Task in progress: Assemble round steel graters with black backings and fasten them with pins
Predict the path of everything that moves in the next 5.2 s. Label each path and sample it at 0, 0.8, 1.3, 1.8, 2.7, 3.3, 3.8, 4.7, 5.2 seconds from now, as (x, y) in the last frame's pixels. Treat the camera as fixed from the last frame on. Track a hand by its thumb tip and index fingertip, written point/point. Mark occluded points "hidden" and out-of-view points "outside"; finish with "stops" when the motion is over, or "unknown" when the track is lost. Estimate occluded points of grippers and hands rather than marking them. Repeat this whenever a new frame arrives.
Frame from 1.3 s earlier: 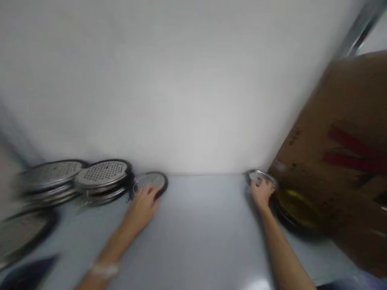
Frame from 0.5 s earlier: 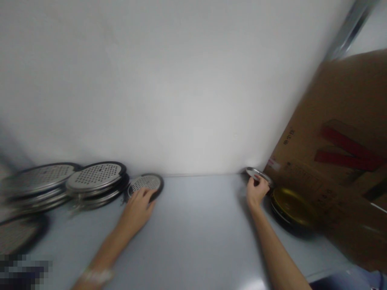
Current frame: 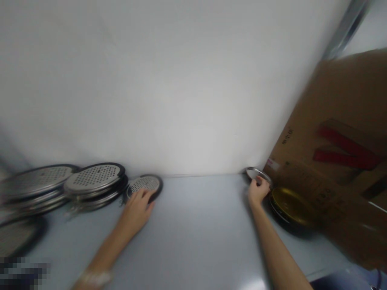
shallow round steel dish: (259, 176) (204, 186) (177, 212) (179, 211) (175, 224) stops
thin perforated steel disc: hidden (227, 186) (227, 186) (226, 185) (222, 182) (197, 199) (198, 197) (198, 200) (189, 209)
left hand: (152, 201)/(155, 191) (153, 201)/(157, 192) (159, 201)/(163, 196) (164, 207)/(168, 206) (174, 211)/(182, 206) (174, 219)/(180, 215) (157, 206)/(163, 205) (167, 230)/(170, 225) (161, 203)/(159, 206)
right hand: (256, 181)/(256, 177) (204, 198)/(204, 190) (193, 214)/(187, 209) (218, 189)/(222, 190) (218, 187)/(225, 174) (195, 212)/(199, 188) (196, 210)/(201, 187) (196, 211)/(200, 188) (189, 223)/(190, 195)

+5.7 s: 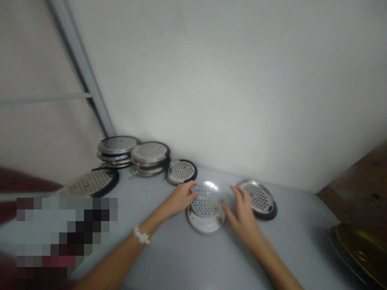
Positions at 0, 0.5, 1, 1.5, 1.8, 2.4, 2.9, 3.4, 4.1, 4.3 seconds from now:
thin perforated steel disc: (206, 199) (207, 210) (207, 210) (206, 210) (206, 212) (207, 212) (209, 211) (208, 210) (208, 214) (208, 218)
perforated steel grater lid: (258, 197) (258, 197) (258, 197) (258, 197) (258, 197) (258, 197) (258, 197) (255, 196) (248, 211) (246, 210)
left hand: (197, 194)/(199, 187) (197, 202)/(200, 192) (196, 203)/(199, 192) (196, 202)/(199, 192) (196, 203)/(200, 192) (196, 197)/(201, 195) (194, 197)/(198, 192) (193, 194)/(198, 193) (196, 196)/(201, 196) (198, 197)/(203, 197)
right hand: (225, 204)/(230, 186) (230, 201)/(234, 186) (230, 201)/(232, 189) (209, 231)/(204, 216) (207, 236)/(201, 220) (206, 240)/(205, 223) (229, 204)/(227, 198) (268, 199)/(265, 190) (257, 199)/(251, 192) (257, 199)/(250, 192)

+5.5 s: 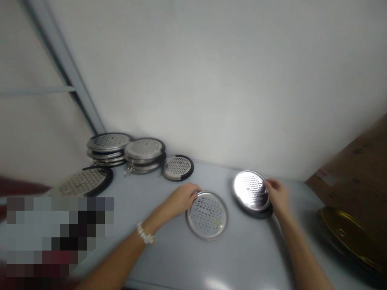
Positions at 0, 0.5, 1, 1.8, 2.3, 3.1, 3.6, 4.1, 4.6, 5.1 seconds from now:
shallow round steel dish: (207, 215) (207, 215) (208, 216) (203, 219) (203, 218) (204, 215) (205, 215) (205, 214) (206, 207) (203, 197)
perforated steel grater lid: (251, 191) (270, 179) (236, 181) (206, 215) (205, 214) (206, 211) (205, 211) (206, 211) (207, 204) (205, 193)
round black backing: (254, 201) (254, 201) (254, 201) (254, 201) (254, 201) (254, 201) (254, 201) (254, 201) (254, 201) (244, 192)
left hand: (197, 194)/(202, 194) (196, 194)/(201, 194) (196, 182)/(197, 186) (198, 192)/(198, 189) (198, 193)/(199, 194) (198, 192)/(200, 191) (199, 194)/(201, 191) (198, 195)/(200, 191) (203, 188)/(197, 195) (197, 178)/(194, 182)
right hand: (265, 182)/(265, 182) (283, 182)/(286, 181) (250, 189)/(251, 186) (204, 242)/(201, 212) (210, 243)/(203, 202) (206, 237)/(205, 204) (206, 238)/(204, 205) (204, 241)/(204, 204) (205, 231)/(206, 197) (240, 203)/(233, 195)

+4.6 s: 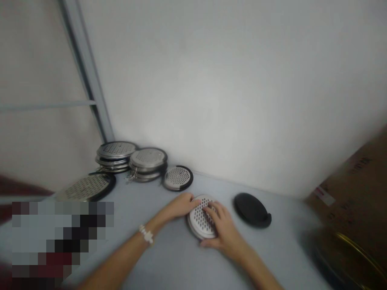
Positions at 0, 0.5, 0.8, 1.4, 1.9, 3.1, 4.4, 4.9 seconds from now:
shallow round steel dish: (203, 220) (201, 209) (202, 203) (205, 216) (209, 217) (213, 211) hidden hidden
perforated steel grater lid: (204, 217) (202, 205) (202, 199) (205, 212) (210, 213) (213, 207) hidden hidden
round black backing: (252, 210) (239, 205) (219, 215) (218, 213) (218, 213) (219, 207) (220, 212) (216, 216)
left hand: (201, 200)/(195, 206) (196, 189)/(193, 193) (194, 186)/(193, 189) (196, 200)/(197, 199) (200, 206)/(200, 199) (203, 207)/(205, 202) (209, 220)/(209, 208) (172, 202)/(176, 202)
right hand: (200, 245)/(203, 209) (237, 218)/(231, 209) (234, 217)/(227, 210) (232, 209)/(228, 205) (230, 208)/(227, 201) (232, 207)/(230, 192) (231, 209)/(230, 193) (230, 206)/(227, 199)

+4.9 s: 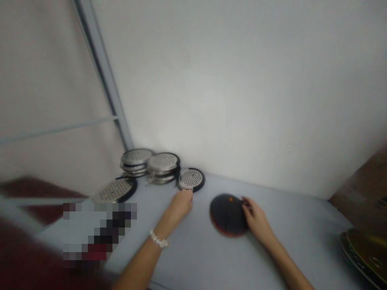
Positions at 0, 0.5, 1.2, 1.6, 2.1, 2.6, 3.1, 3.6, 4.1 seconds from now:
small metal pin clip: hidden (207, 203) (228, 208) (229, 207) (228, 211) (226, 212) (223, 213) hidden hidden
left hand: (187, 202)/(191, 202) (205, 208)/(209, 205) (205, 196)/(205, 199) (190, 195)/(191, 196) (192, 205)/(193, 205) (198, 210)/(199, 211) (226, 210)/(222, 210) (227, 209)/(224, 209) (229, 210)/(226, 210)
right hand: (244, 205)/(240, 199) (242, 204)/(239, 202) (233, 213)/(227, 208) (235, 211)/(228, 209) (233, 214)/(226, 213) (230, 209)/(227, 210) (224, 214)/(221, 215) (229, 215)/(223, 214) (228, 216)/(223, 215)

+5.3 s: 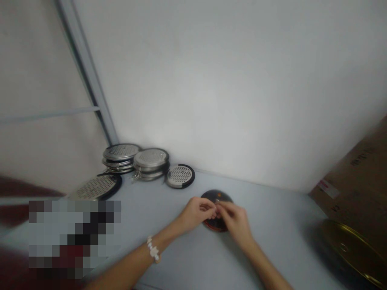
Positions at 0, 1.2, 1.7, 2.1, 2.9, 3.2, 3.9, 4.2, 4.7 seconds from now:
left hand: (218, 211)/(218, 214) (211, 214)/(211, 218) (210, 212)/(210, 214) (209, 212)/(210, 214) (213, 209)/(215, 209) (215, 206)/(218, 208) (214, 206)/(217, 208) (215, 210)/(217, 211) (217, 214)/(219, 214)
right hand: (218, 205)/(212, 207) (219, 213)/(213, 211) (219, 212)/(213, 212) (218, 213)/(213, 214) (221, 206)/(218, 210) (225, 202)/(222, 204) (221, 204)/(218, 210) (220, 205)/(216, 209) (218, 207)/(213, 209)

